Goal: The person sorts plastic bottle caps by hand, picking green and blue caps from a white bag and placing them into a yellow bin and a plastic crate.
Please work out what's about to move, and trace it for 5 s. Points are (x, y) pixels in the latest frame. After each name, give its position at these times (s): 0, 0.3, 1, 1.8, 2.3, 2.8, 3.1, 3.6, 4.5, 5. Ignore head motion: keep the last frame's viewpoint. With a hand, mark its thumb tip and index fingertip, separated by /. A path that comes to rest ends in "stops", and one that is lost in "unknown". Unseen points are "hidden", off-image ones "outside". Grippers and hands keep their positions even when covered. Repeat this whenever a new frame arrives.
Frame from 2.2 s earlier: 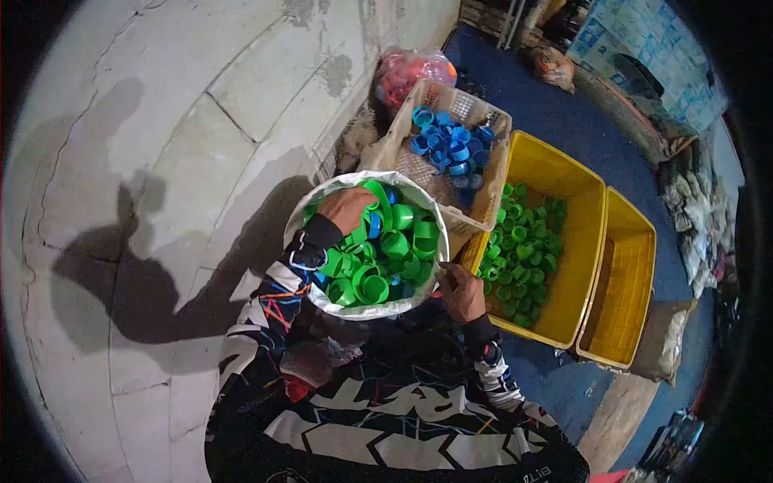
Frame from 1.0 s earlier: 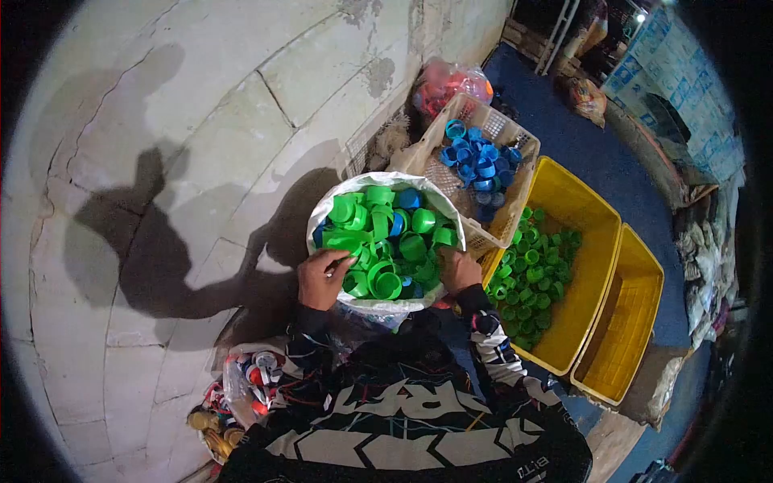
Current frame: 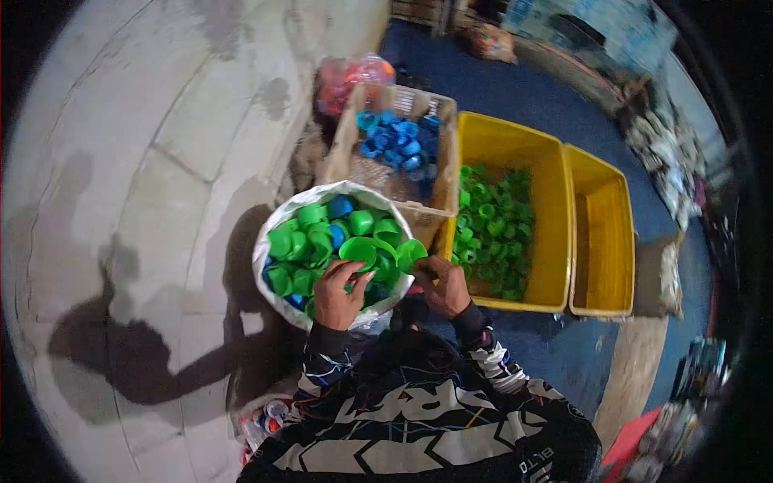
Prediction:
green bottle cap: (358, 254) (452, 249) hidden hidden hidden hidden hidden hidden hidden hidden
green bottle cap: (411, 255) (484, 259) hidden hidden hidden hidden hidden hidden hidden hidden
bunch of green caps with strap: hidden hidden hidden (283, 247) (283, 247) (283, 247) (283, 247) (286, 251) (364, 245) (353, 230)
green bottle cap: hidden hidden hidden hidden hidden hidden hidden hidden (390, 233) (411, 228)
left hand: (369, 276)/(363, 264) (461, 279)/(453, 259) (500, 246)/(490, 226) (338, 295)/(321, 281) (294, 303)/(278, 298) (292, 285)/(265, 278) (292, 284)/(262, 276) (297, 272)/(290, 258) (365, 257)/(352, 253) (340, 235)/(341, 226)
right hand: (416, 274)/(419, 264) (480, 273)/(486, 271) (524, 255)/(531, 242) (397, 253)/(391, 239) (348, 243)/(333, 237) (341, 242)/(326, 233) (331, 248)/(313, 244) (353, 254)/(342, 246) (395, 258)/(396, 244) (423, 248)/(429, 238)

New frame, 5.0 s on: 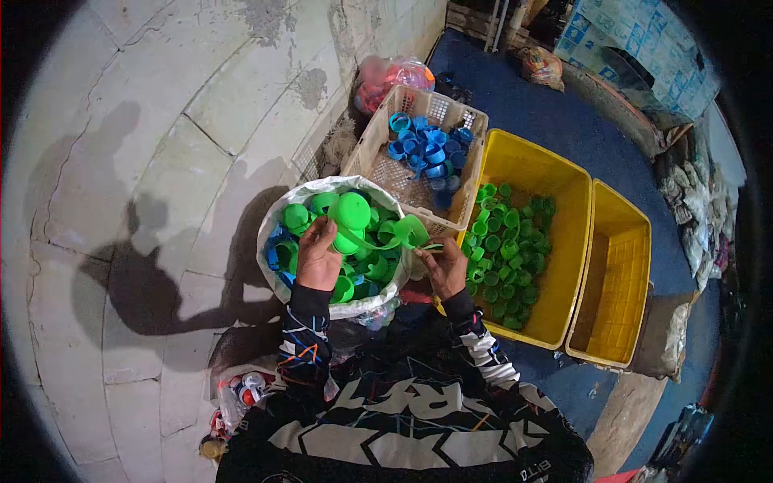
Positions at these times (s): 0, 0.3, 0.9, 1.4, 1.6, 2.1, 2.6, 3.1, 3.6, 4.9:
bunch of green caps with strap: (350, 222) (368, 225) (446, 239) (521, 252) (532, 238) hidden hidden hidden hidden hidden
green bottle cap: (411, 232) (444, 235) (503, 260) (535, 270) (558, 253) hidden hidden hidden hidden hidden
blue bottle cap: hidden hidden hidden hidden hidden hidden (269, 254) (269, 254) (271, 253) (322, 232)
blue bottle cap: (352, 200) (352, 200) (352, 200) (352, 200) (352, 200) (352, 200) (352, 200) (351, 200) (337, 205) (394, 256)
left hand: (332, 223)/(336, 215) (348, 228)/(360, 212) (436, 234)/(446, 229) (522, 260)/(520, 255) (521, 253)/(533, 231) (468, 282)/(462, 259) (324, 284)/(312, 272) (300, 279)/(290, 268) (271, 264)/(276, 254) (316, 248)/(320, 232)
right hand: (419, 253)/(427, 245) (445, 256)/(450, 251) (501, 283)/(503, 275) (522, 288)/(532, 280) (530, 278)/(553, 264) (475, 282)/(480, 270) (391, 259)/(391, 244) (344, 206)/(353, 194) (333, 209)/(335, 204) (406, 258)/(403, 264)

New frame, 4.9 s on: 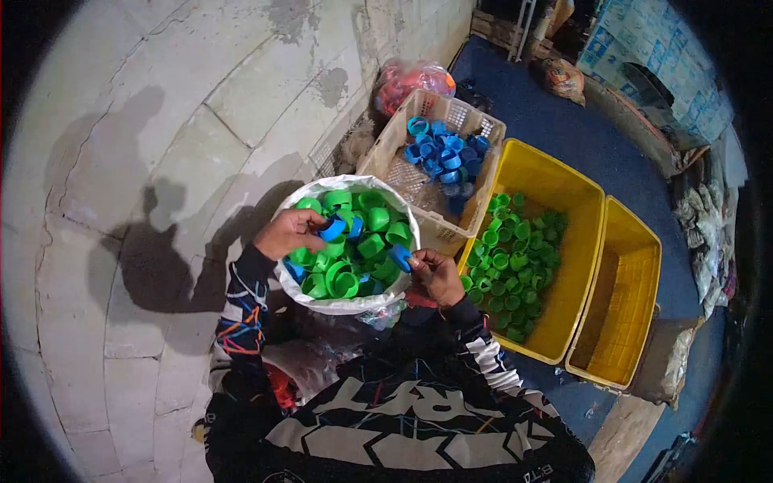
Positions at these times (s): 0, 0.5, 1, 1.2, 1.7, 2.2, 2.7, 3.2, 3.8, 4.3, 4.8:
blue bottle cap: (332, 228) (446, 223) (448, 150) hidden hidden hidden hidden hidden hidden hidden hidden
blue bottle cap: (401, 257) (477, 230) (470, 172) hidden hidden hidden hidden hidden hidden hidden hidden
green bottle cap: hidden hidden hidden hidden (333, 245) (332, 245) (308, 241) (311, 243) (405, 239) (555, 250) hidden
green bottle cap: hidden hidden hidden hidden (369, 246) (369, 246) (369, 246) (367, 246) (440, 250) (567, 263) hidden
left hand: (324, 243)/(329, 228) (453, 237)/(451, 229) (444, 177)/(445, 152) (426, 182)/(421, 160) (317, 239)/(318, 220) (331, 263)/(330, 251) (311, 259)/(301, 253) (314, 260)/(305, 254) (403, 261)/(396, 251) (543, 274)/(553, 248) (454, 278)/(452, 263)
right hand: (411, 259)/(409, 265) (481, 252)/(475, 241) (479, 194)/(480, 178) (478, 222)/(481, 209) (439, 255)/(439, 244) (399, 266)/(399, 252) (380, 249)/(381, 241) (364, 236)/(366, 236) (429, 272)/(442, 257) (558, 282)/(569, 271) (488, 285)/(492, 271)

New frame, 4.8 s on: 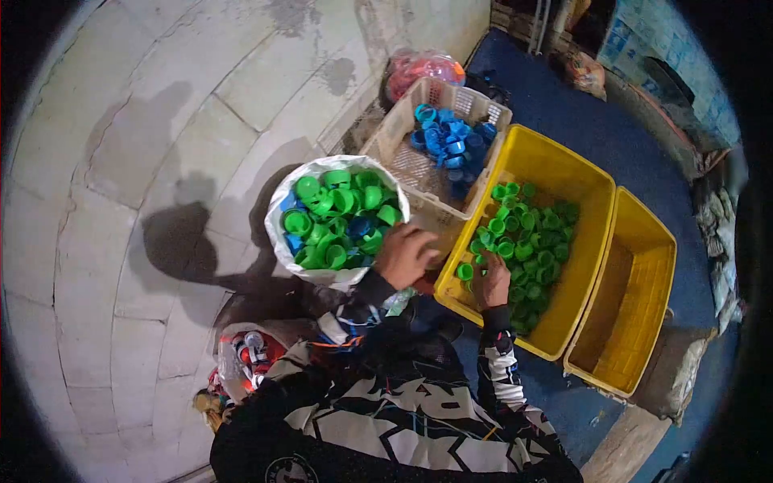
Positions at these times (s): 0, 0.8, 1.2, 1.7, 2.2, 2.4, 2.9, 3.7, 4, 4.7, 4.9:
white sack of caps: (337, 221) (349, 228) (355, 232) (346, 225) (341, 224) (336, 225) (340, 225) stops
green bottle cap: hidden hidden (380, 217) (380, 217) (380, 217) (380, 217) (380, 217) (380, 217) (380, 217) (391, 232) (408, 251)
left hand: (433, 253)/(431, 237) (330, 156)/(325, 164) (320, 159)/(313, 170) (277, 207)/(288, 212) (283, 229)/(273, 240) (288, 249)/(290, 259) (295, 271)/(303, 264) (285, 194)/(284, 207) (292, 206)/(295, 201) (358, 215)/(372, 213) (364, 216)/(380, 215)
right hand: (477, 266)/(481, 252) (380, 172)/(387, 168) (409, 176)/(420, 174) (403, 229)/(404, 221) (414, 221)/(411, 222) (384, 247)/(380, 253) (394, 258)/(384, 253) (410, 217)/(414, 225) (417, 237)/(419, 226) (398, 257)/(401, 243) (415, 272)/(418, 264)

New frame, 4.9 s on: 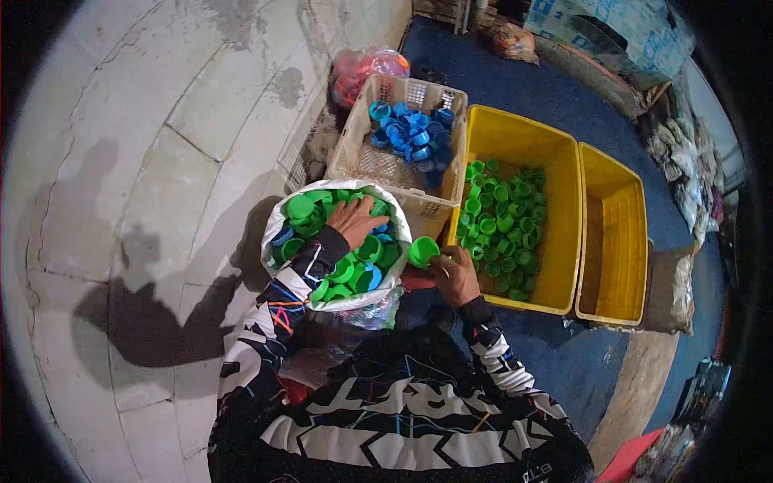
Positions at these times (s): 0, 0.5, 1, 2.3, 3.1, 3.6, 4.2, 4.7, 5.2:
green bottle cap: (423, 251) (455, 270) (530, 257) hidden hidden hidden hidden hidden hidden
dark green bottle cap: (377, 208) (386, 208) (512, 233) hidden hidden hidden hidden hidden hidden
green bottle cap: hidden hidden hidden (345, 267) (351, 254) (482, 251) hidden hidden hidden
green bottle cap: hidden (368, 248) (368, 248) (368, 248) (387, 243) (497, 263) hidden hidden hidden
blue bottle cap: hidden hidden hidden hidden hidden hidden hidden (372, 233) (348, 236)
left hand: (362, 227)/(378, 222) (373, 218)/(374, 215) (506, 247)/(501, 239) (374, 277)/(364, 259) (358, 267)/(348, 267) (485, 268)/(476, 263) (504, 283)/(498, 275) (447, 281)/(432, 285) (317, 278)/(308, 275)
right hand: (433, 270)/(434, 261) (457, 288)/(463, 281) (523, 271)/(527, 268) (428, 268)/(424, 257) (395, 260)/(394, 251) (499, 277)/(500, 272) (525, 295)/(527, 286) (474, 265)/(473, 255) (367, 240)/(360, 228)

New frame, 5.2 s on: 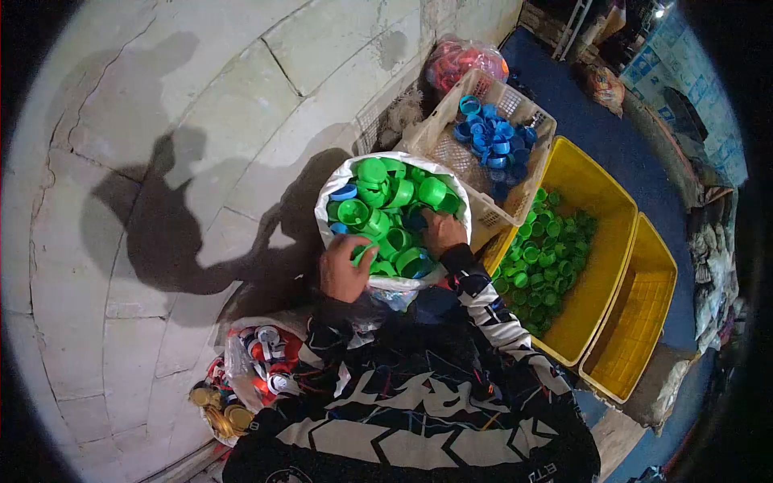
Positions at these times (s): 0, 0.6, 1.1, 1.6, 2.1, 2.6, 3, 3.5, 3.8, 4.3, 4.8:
light blue bottle cap: (343, 192) (343, 193) (387, 179) (509, 155) hidden hidden hidden hidden hidden hidden hidden
blue bottle cap: (417, 217) (438, 232) (467, 230) (537, 167) hidden hidden hidden hidden hidden hidden hidden
blue cap with ring: (420, 265) (420, 265) (420, 265) (420, 265) (420, 265) (420, 265) (418, 266) (429, 260) (453, 254) (478, 271) (474, 271)
green bottle cap: hidden hidden hidden hidden hidden hidden (410, 253) (410, 244) (394, 242) (394, 229) (394, 229)
left hand: (374, 249)/(366, 242) (333, 206)/(335, 197) (382, 194)/(377, 186) (502, 169)/(505, 161) (481, 142)/(483, 127) (421, 246)/(415, 225) (409, 262)/(410, 242) (399, 240)/(395, 224) (389, 226)/(378, 208) (443, 231)/(444, 226) (439, 231)/(440, 227)
right hand: (428, 227)/(425, 213) (439, 256)/(447, 245) (458, 255)/(463, 251) (521, 184)/(523, 183) (524, 181)/(532, 174) (483, 256)/(486, 249) (439, 278)/(429, 267) (445, 275)/(436, 266) (462, 278)/(461, 270) (484, 294)/(484, 287) (477, 293)/(479, 286)

